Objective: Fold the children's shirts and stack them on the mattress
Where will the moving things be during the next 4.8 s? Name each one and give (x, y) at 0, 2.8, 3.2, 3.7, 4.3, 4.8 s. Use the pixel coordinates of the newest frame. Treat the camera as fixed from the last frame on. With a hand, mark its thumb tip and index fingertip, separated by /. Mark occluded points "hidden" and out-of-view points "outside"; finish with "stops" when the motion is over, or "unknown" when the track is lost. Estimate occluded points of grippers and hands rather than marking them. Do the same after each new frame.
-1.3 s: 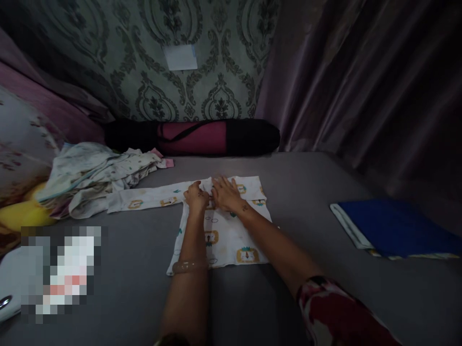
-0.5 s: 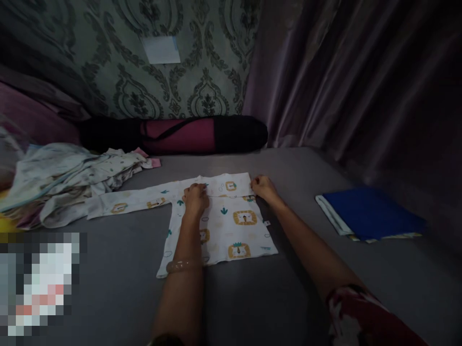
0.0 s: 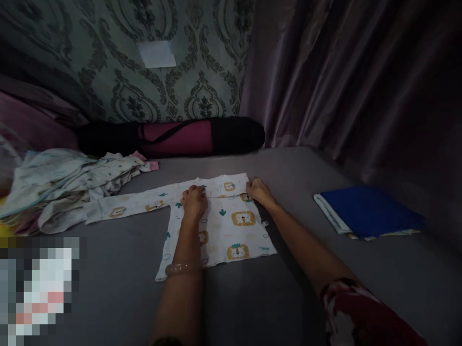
right hand: (247, 184)/(250, 185) (135, 207)/(132, 208) (160, 192)/(155, 195) (163, 198)/(169, 186) (188, 179)/(183, 178) (218, 177)/(215, 178)

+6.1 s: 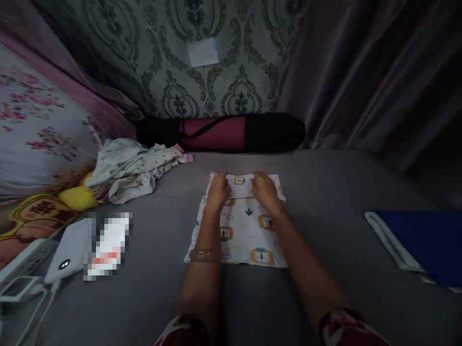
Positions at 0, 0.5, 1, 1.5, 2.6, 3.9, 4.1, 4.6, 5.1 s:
left hand: (226, 183)/(230, 175) (223, 185)/(221, 180) (224, 185)/(223, 179) (224, 185)/(223, 178) (230, 183)/(216, 179) (237, 190)/(236, 179) (237, 192)/(237, 181) (237, 191)/(235, 181) (237, 214)/(236, 200)
right hand: (255, 182)/(252, 177) (232, 193)/(231, 184) (238, 191)/(239, 181) (256, 187)/(253, 181) (259, 184)/(266, 176) (246, 189)/(244, 179) (245, 190)/(244, 180) (240, 192)/(238, 182) (241, 218)/(240, 202)

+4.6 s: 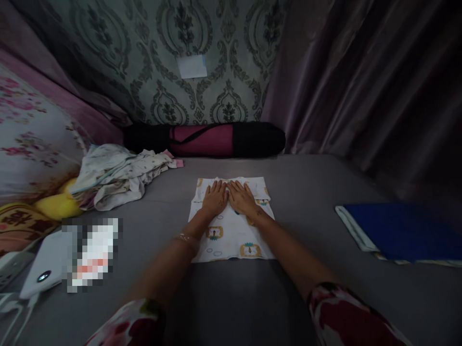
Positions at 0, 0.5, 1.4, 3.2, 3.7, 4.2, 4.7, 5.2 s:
white children's shirt with lion print: (230, 216) (230, 216) (230, 216) (232, 207) (231, 196) stops
left hand: (226, 194)/(225, 185) (227, 215)/(225, 202) (190, 267)/(196, 244) (189, 207)/(189, 210) (197, 187)/(198, 184) (199, 188)/(198, 183) (200, 183)/(195, 186) (229, 193)/(229, 185)
right hand: (229, 194)/(227, 185) (230, 218)/(229, 203) (277, 278)/(261, 259) (276, 210)/(273, 208) (265, 184)/(264, 181) (262, 180)/(265, 183) (263, 180)/(265, 185) (231, 194)/(229, 184)

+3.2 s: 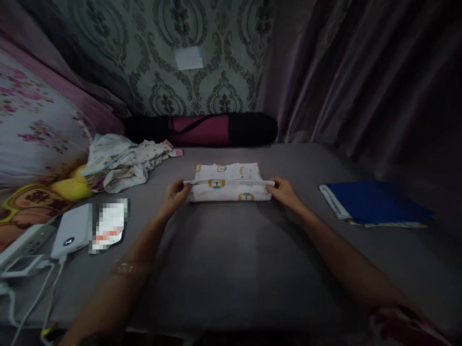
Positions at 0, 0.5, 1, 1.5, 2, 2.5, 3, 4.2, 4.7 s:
white children's shirt with lion print: (229, 185) (228, 177) stops
left hand: (191, 185)/(190, 188) (197, 170)/(198, 169) (199, 172)/(198, 167) (200, 167)/(195, 170) (226, 176)/(226, 169) (219, 175)/(211, 168) (209, 176)/(204, 171) (206, 177)/(205, 173) (196, 176)/(200, 171)
right hand: (268, 187)/(265, 186) (259, 166)/(258, 165) (256, 163)/(259, 166) (257, 163)/(259, 169) (228, 176)/(226, 168) (237, 174)/(238, 166) (243, 174)/(249, 167) (234, 174)/(236, 166) (222, 174)/(225, 166)

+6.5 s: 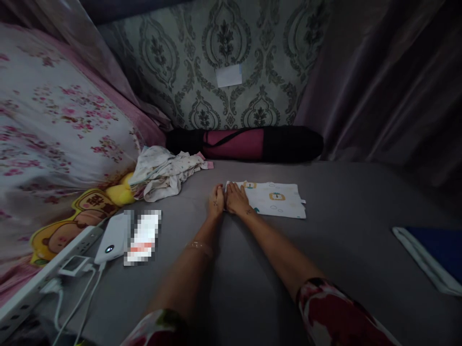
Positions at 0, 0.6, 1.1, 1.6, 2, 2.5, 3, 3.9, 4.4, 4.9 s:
left hand: (219, 187)/(223, 185) (215, 186)/(221, 184) (218, 186)/(223, 184) (231, 192)/(234, 188) (233, 195)/(234, 191) (234, 196)/(234, 191) (237, 197)/(235, 189) (244, 184)/(241, 185) (239, 185)/(238, 182) (235, 183)/(236, 181)
right hand: (225, 192)/(228, 183) (223, 192)/(225, 183) (233, 191)/(239, 183) (246, 191)/(251, 183) (255, 193)/(261, 185) (270, 194)/(276, 185) (278, 194)/(285, 186) (285, 187)/(284, 187) (285, 189)/(284, 185) (290, 187)/(284, 185)

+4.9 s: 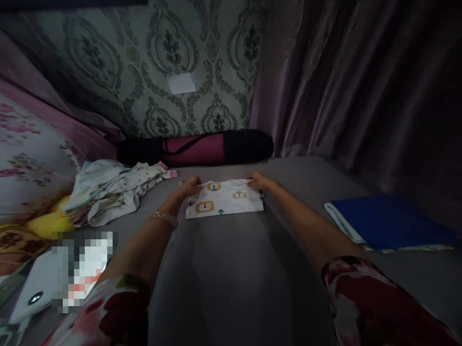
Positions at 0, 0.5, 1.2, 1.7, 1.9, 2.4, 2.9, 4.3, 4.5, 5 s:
white children's shirt with lion print: (224, 197) (230, 181) (235, 229) stops
left hand: (199, 188)/(201, 186) (193, 179)/(199, 174) (192, 260)/(207, 247) (232, 227)/(231, 214) (234, 229)/(230, 215) (233, 221)/(229, 209) (236, 225)/(231, 212) (218, 221)/(214, 211) (233, 227)/(231, 215) (232, 226)/(233, 214)
right hand: (249, 184)/(246, 183) (264, 176)/(264, 168) (288, 245)/(271, 240) (238, 224)/(235, 210) (238, 227)/(235, 212) (242, 219)/(240, 207) (244, 220)/(241, 210) (250, 215)/(251, 205) (239, 221)/(238, 210) (235, 225)/(231, 212)

